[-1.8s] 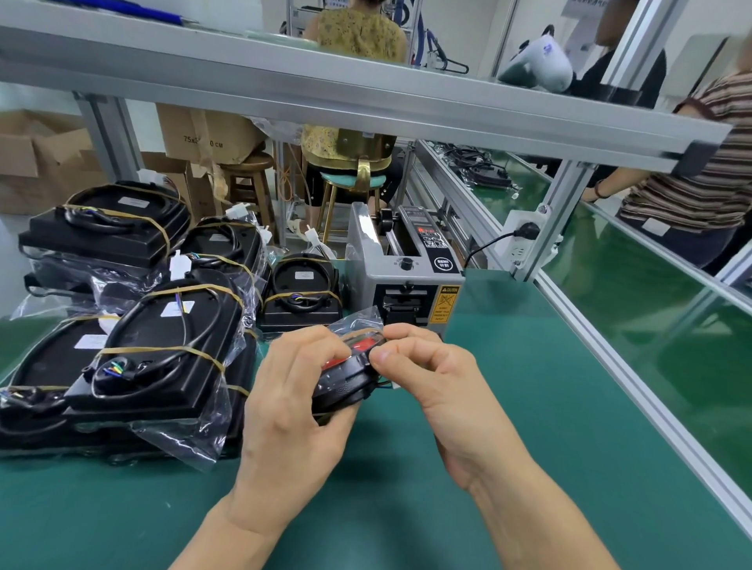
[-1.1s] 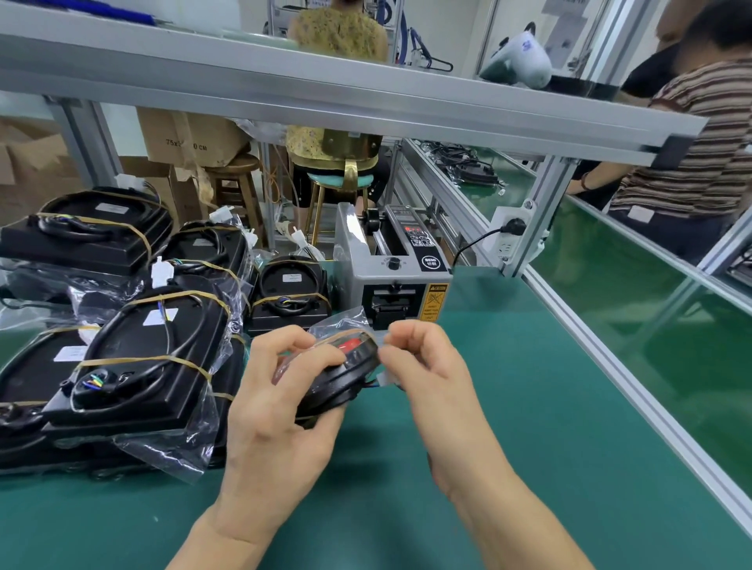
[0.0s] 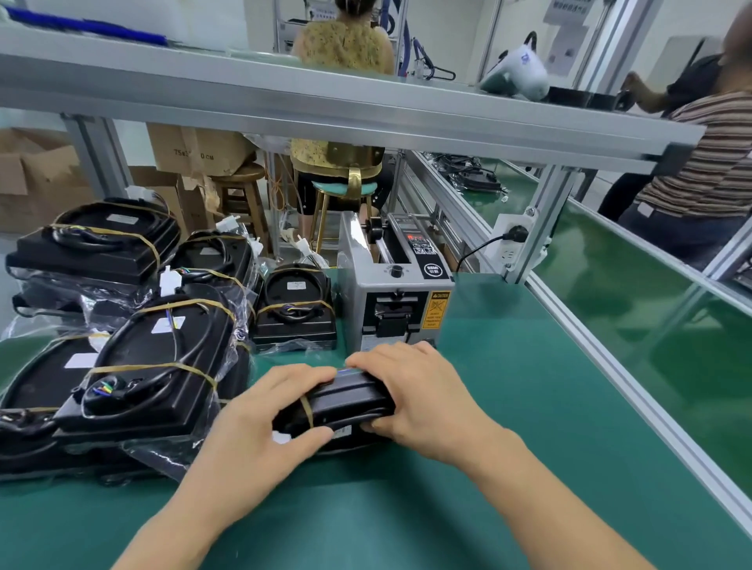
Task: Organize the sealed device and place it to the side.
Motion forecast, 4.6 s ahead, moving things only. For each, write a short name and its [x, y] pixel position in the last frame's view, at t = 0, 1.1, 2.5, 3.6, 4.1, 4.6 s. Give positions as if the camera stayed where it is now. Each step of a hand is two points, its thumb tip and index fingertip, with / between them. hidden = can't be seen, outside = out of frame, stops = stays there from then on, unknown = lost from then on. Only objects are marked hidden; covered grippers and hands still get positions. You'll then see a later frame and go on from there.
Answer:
left hand: [335, 433]/[340, 371] [318, 443]/[310, 380] [336, 453]/[318, 391] [337, 449]/[317, 393] [333, 443]/[316, 392] [326, 441]/[319, 390]
right hand: [356, 415]/[339, 350] [405, 304]/[411, 315] [332, 404]/[326, 424] [340, 402]/[332, 410] [329, 404]/[321, 419] [331, 404]/[326, 422]

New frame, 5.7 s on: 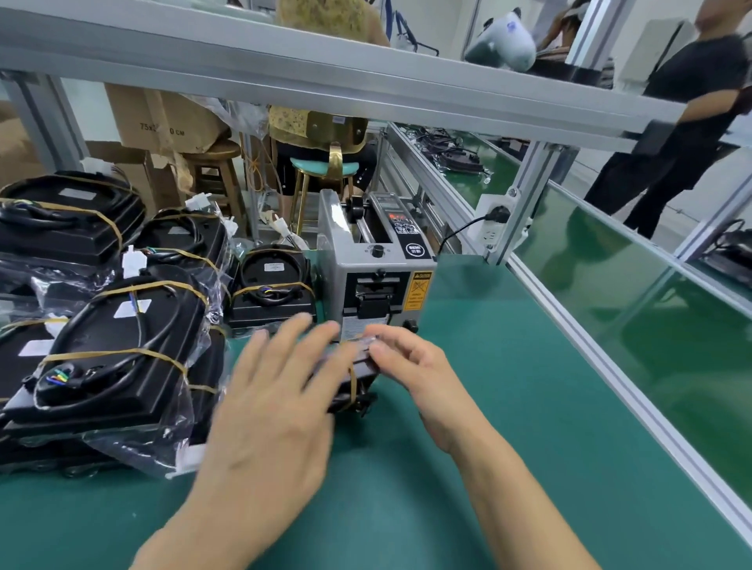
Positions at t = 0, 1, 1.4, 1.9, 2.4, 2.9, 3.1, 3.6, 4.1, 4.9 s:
left hand: [319, 414]/[339, 353] [340, 412]/[347, 355] [338, 403]/[345, 348] [342, 375]/[347, 321] [341, 376]/[347, 323] [340, 376]/[346, 323] [340, 377]/[348, 324] [340, 381]/[349, 326] [343, 383]/[350, 330] [345, 383]/[354, 331]
right hand: [369, 351]/[358, 335] [384, 285]/[386, 291] [381, 291]/[386, 298] [359, 345]/[358, 357] [360, 346]/[361, 357] [357, 348]/[356, 357] [355, 351]/[351, 362] [362, 353]/[356, 365] [367, 343]/[373, 331] [357, 355]/[357, 334]

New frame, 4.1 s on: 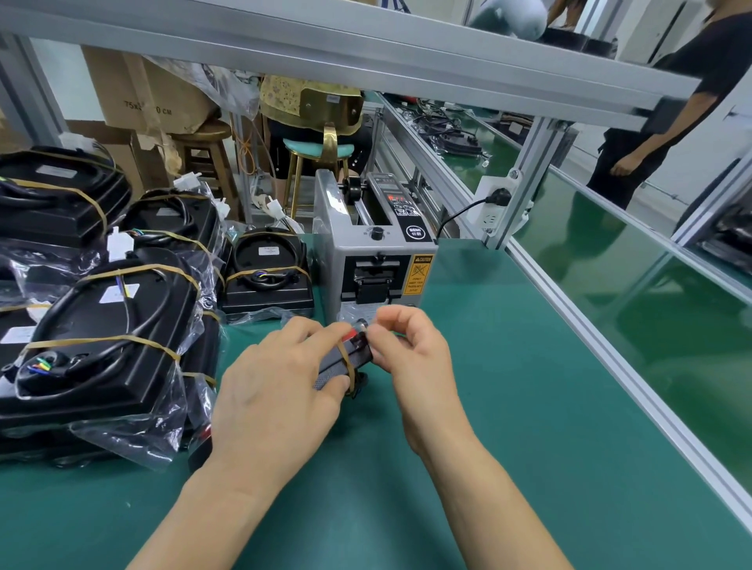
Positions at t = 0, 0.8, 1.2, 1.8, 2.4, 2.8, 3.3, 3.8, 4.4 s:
black device with rubber bands, cable and plastic film: [310, 383] [314, 380] [316, 378] [317, 372] [287, 362] [295, 336] [309, 336] stops
left hand: [342, 369]/[350, 315] [345, 369]/[354, 315] [349, 385]/[361, 322] [310, 375]/[301, 276] [315, 380]/[298, 289] [320, 370]/[292, 286] [333, 365]/[302, 291] [341, 361]/[308, 288] [337, 357]/[309, 292]
right hand: [367, 328]/[374, 316] [357, 340]/[357, 319] [369, 350]/[355, 324] [368, 365]/[343, 294] [362, 301]/[358, 305] [384, 272]/[385, 274] [369, 263]/[365, 269] [326, 309]/[320, 314] [329, 305]/[332, 324]

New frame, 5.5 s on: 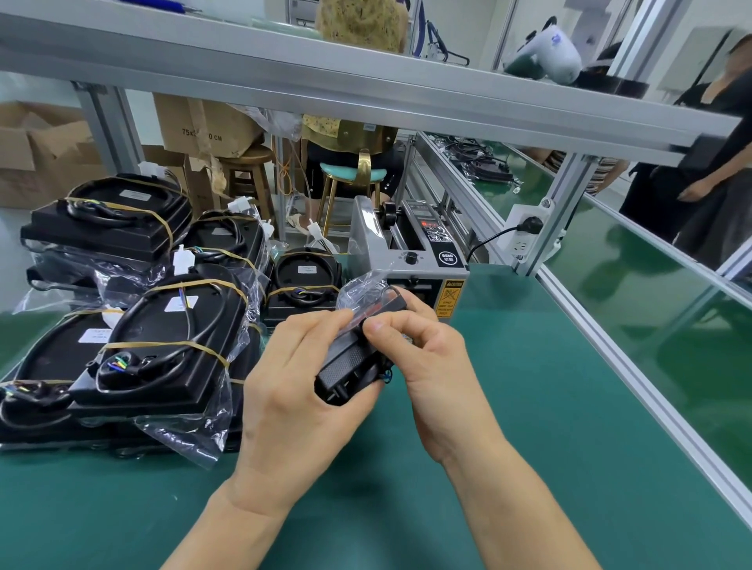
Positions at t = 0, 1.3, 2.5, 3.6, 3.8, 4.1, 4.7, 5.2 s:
black device with rubber bands, cable and plastic film: [351, 353] [351, 353] [334, 345] [357, 394] [356, 401] [352, 408] [347, 380] [346, 378]
left hand: [374, 367]/[350, 312] [372, 370]/[349, 313] [350, 369]/[328, 309] [314, 384]/[319, 330] [319, 374]/[323, 369] [329, 367]/[328, 353] [324, 426]/[314, 362] [317, 413]/[317, 360]
right hand: [362, 328]/[355, 333] [363, 324]/[359, 332] [353, 344]/[336, 323] [385, 404]/[358, 359] [386, 407]/[356, 367] [384, 417]/[355, 372] [430, 312]/[421, 317] [415, 293]/[418, 300]

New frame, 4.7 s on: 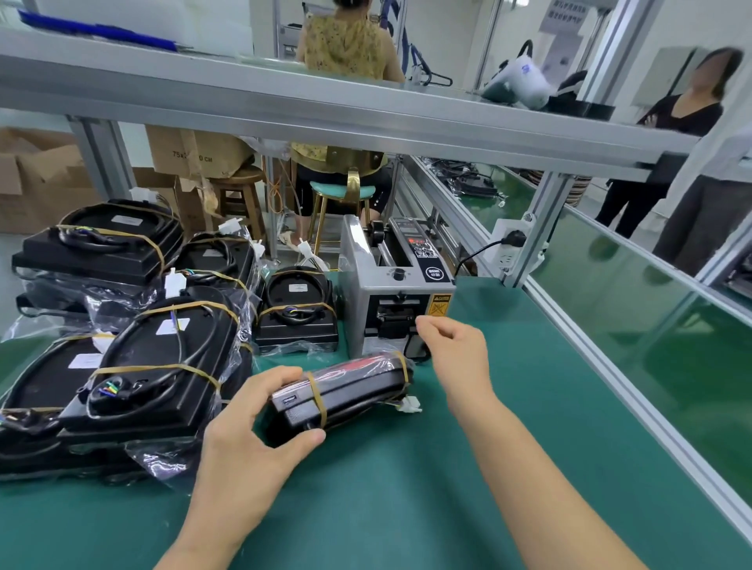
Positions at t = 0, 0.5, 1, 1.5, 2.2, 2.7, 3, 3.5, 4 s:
black device with rubber bands, cable and plastic film: [338, 397] [337, 395] [332, 403] [335, 403] [327, 409] stops
left hand: [316, 444]/[306, 380] [310, 431]/[308, 378] [320, 442]/[292, 399] [321, 443]/[294, 403] [338, 442]/[302, 410] [336, 441]/[302, 407] [331, 440]/[302, 407] [330, 445]/[302, 412] [318, 445]/[300, 408]
right hand: [419, 326]/[410, 332] [404, 308]/[407, 315] [406, 326]/[402, 331] [399, 310]/[405, 316] [307, 415]/[304, 426] [300, 419]/[298, 425] [301, 423]/[304, 442] [312, 424]/[329, 396] [286, 419]/[327, 378]

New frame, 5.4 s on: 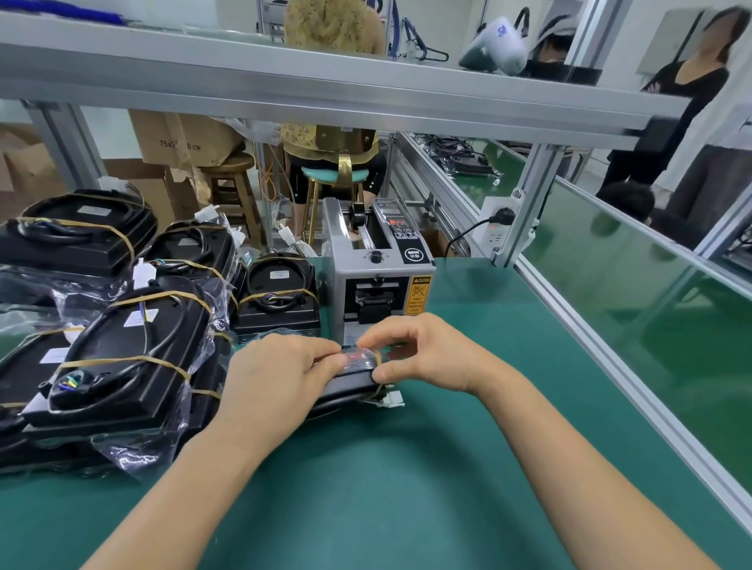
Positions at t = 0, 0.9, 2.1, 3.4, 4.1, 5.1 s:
left hand: [345, 343]/[338, 349] [326, 337]/[325, 346] [341, 394]/[344, 344] stops
right hand: [371, 377]/[354, 348] [345, 360]/[345, 362] [394, 309]/[384, 314] [382, 297]/[390, 302] [357, 361]/[344, 372] [363, 364]/[356, 379]

